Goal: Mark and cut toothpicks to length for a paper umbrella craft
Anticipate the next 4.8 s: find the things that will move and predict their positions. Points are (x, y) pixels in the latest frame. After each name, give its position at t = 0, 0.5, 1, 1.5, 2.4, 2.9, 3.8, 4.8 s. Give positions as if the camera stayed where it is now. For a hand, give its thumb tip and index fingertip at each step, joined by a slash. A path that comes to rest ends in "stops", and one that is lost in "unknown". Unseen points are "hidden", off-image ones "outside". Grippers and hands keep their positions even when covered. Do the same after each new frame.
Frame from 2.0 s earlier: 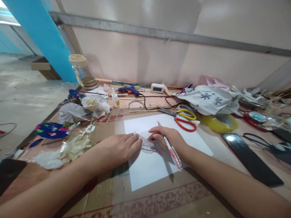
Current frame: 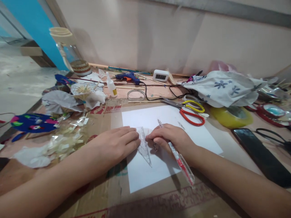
clear and red pen: (176, 155) (180, 154) (187, 147) (193, 147) (186, 141) (180, 135) (186, 143) (175, 136)
clear triangle ruler: (144, 148) (142, 146) (147, 147) (150, 157) (147, 155) (149, 157) stops
small white floral circle cutout: (151, 144) (151, 143) (149, 134) stops
left hand: (134, 146)/(141, 144) (128, 141)/(140, 136) (134, 145)/(145, 139) (134, 154)/(146, 148) (139, 152)/(146, 147) (139, 152)/(148, 146) (138, 153)/(147, 147) (138, 154)/(149, 147)
right hand: (153, 139)/(149, 140) (155, 136)/(151, 140) (155, 136)/(155, 138) (160, 132)/(159, 132) (157, 132)/(159, 134) (152, 134)/(160, 139) (154, 138)/(161, 142) (149, 135)/(158, 139)

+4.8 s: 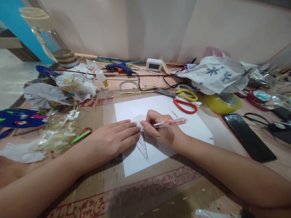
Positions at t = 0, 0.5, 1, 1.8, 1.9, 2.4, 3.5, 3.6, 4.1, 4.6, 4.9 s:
clear and red pen: (166, 124) (166, 124) (168, 120) (167, 122) (167, 122) (166, 123) (166, 124) (166, 123) (167, 123) (171, 118) (180, 117)
clear triangle ruler: (143, 145) (143, 145) (143, 144) (143, 143) (143, 143) (143, 143) (144, 145) (144, 145) (143, 144) (139, 140) (139, 139)
left hand: (130, 142)/(142, 136) (132, 142)/(142, 135) (130, 142)/(141, 135) (132, 141)/(141, 135) (132, 141)/(141, 135) (131, 141)/(141, 136) (132, 142)/(141, 135) (132, 142)/(141, 135) (131, 141)/(141, 136) (126, 134)/(136, 128) (126, 134)/(135, 129)
right hand: (141, 124)/(150, 128) (141, 124)/(151, 128) (143, 119)/(151, 126) (142, 121)/(151, 127) (142, 122)/(151, 127) (142, 123)/(151, 128) (141, 123)/(151, 128) (142, 124)/(151, 128) (143, 125)/(152, 130) (145, 120)/(154, 127) (152, 112)/(159, 121)

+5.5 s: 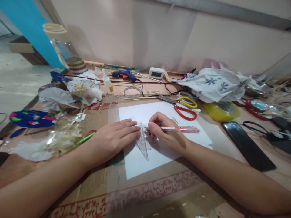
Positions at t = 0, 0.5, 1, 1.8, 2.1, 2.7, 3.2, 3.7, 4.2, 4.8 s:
clear and red pen: (174, 128) (174, 128) (178, 131) (178, 128) (175, 136) (186, 123) (185, 140) (168, 152) stops
clear triangle ruler: (142, 143) (145, 141) (144, 141) (144, 142) (144, 142) (143, 143) (134, 134) (141, 141) (140, 139) (142, 140)
left hand: (132, 139)/(141, 134) (134, 141)/(142, 135) (133, 141)/(142, 135) (133, 142)/(144, 136) (134, 142)/(145, 136) (132, 140)/(143, 135) (125, 124)/(133, 122) (131, 136)/(139, 134) (130, 136)/(138, 133) (133, 139)/(142, 134)
right hand: (147, 124)/(151, 127) (147, 124)/(151, 128) (150, 124)/(153, 128) (150, 123)/(150, 122) (151, 130)/(145, 131) (159, 110)/(156, 118) (163, 142)/(156, 139) (158, 163)/(148, 145) (154, 152)/(149, 143) (155, 151)/(150, 144)

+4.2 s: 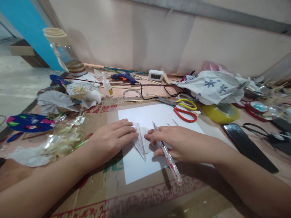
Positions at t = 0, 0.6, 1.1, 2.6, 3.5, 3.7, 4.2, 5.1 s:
clear and red pen: (167, 154) (167, 154) (167, 153) (172, 147) (166, 123) (166, 123) (165, 123) (164, 121)
left hand: (129, 140)/(138, 136) (133, 143)/(141, 138) (132, 144)/(143, 138) (134, 145)/(145, 141) (135, 145)/(143, 140) stops
right hand: (154, 156)/(149, 147) (156, 155)/(150, 148) (156, 155)/(150, 148) (157, 150)/(150, 142) (147, 126)/(155, 130) (147, 128)/(155, 131) (146, 127)/(154, 130) (144, 124)/(152, 127)

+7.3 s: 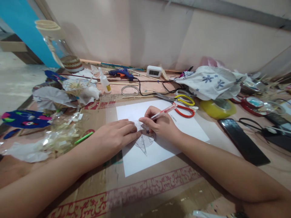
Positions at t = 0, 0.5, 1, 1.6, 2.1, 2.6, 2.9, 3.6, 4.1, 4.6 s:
clear and red pen: (161, 114) (161, 114) (161, 114) (163, 120) (162, 123) (161, 122) (162, 122) (161, 120) (159, 123) (159, 124)
right hand: (138, 119)/(146, 121) (139, 118)/(145, 120) (139, 118)/(148, 123) (143, 124)/(152, 131) (141, 126)/(150, 131) (141, 126)/(150, 131) (141, 128)/(150, 132) (142, 128)/(150, 134) (141, 133)/(151, 138) (141, 134)/(151, 139)

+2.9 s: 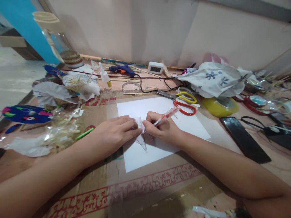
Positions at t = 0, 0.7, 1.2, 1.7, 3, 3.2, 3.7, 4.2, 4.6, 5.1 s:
clear and red pen: (163, 119) (162, 117) (161, 119) (160, 121) (211, 69) (206, 74) hidden hidden hidden hidden
clear triangle ruler: (142, 139) (141, 139) (142, 139) (142, 139) (119, 115) (107, 111) stops
small white floral circle cutout: (146, 136) (146, 136) (146, 136) (146, 136) (146, 136) (143, 138) (142, 134) (141, 132) stops
pack of toothpicks: (166, 71) (166, 71) (166, 71) (166, 71) (166, 71) (166, 71) (166, 71) (166, 71) (163, 64) (168, 55)
left hand: (135, 136)/(141, 132) (134, 137)/(140, 132) (134, 137)/(142, 132) (134, 137)/(141, 133) (112, 118)/(120, 115) (132, 137)/(138, 133) (139, 141)/(143, 134) stops
right hand: (142, 124)/(151, 129) (143, 125)/(151, 131) (142, 130)/(152, 134) (142, 131)/(152, 136) (234, 43)/(218, 92) (233, 47)/(192, 86) (169, 89)/(163, 85) (166, 85)/(161, 87) (159, 71)/(162, 67) (167, 66)/(171, 63)

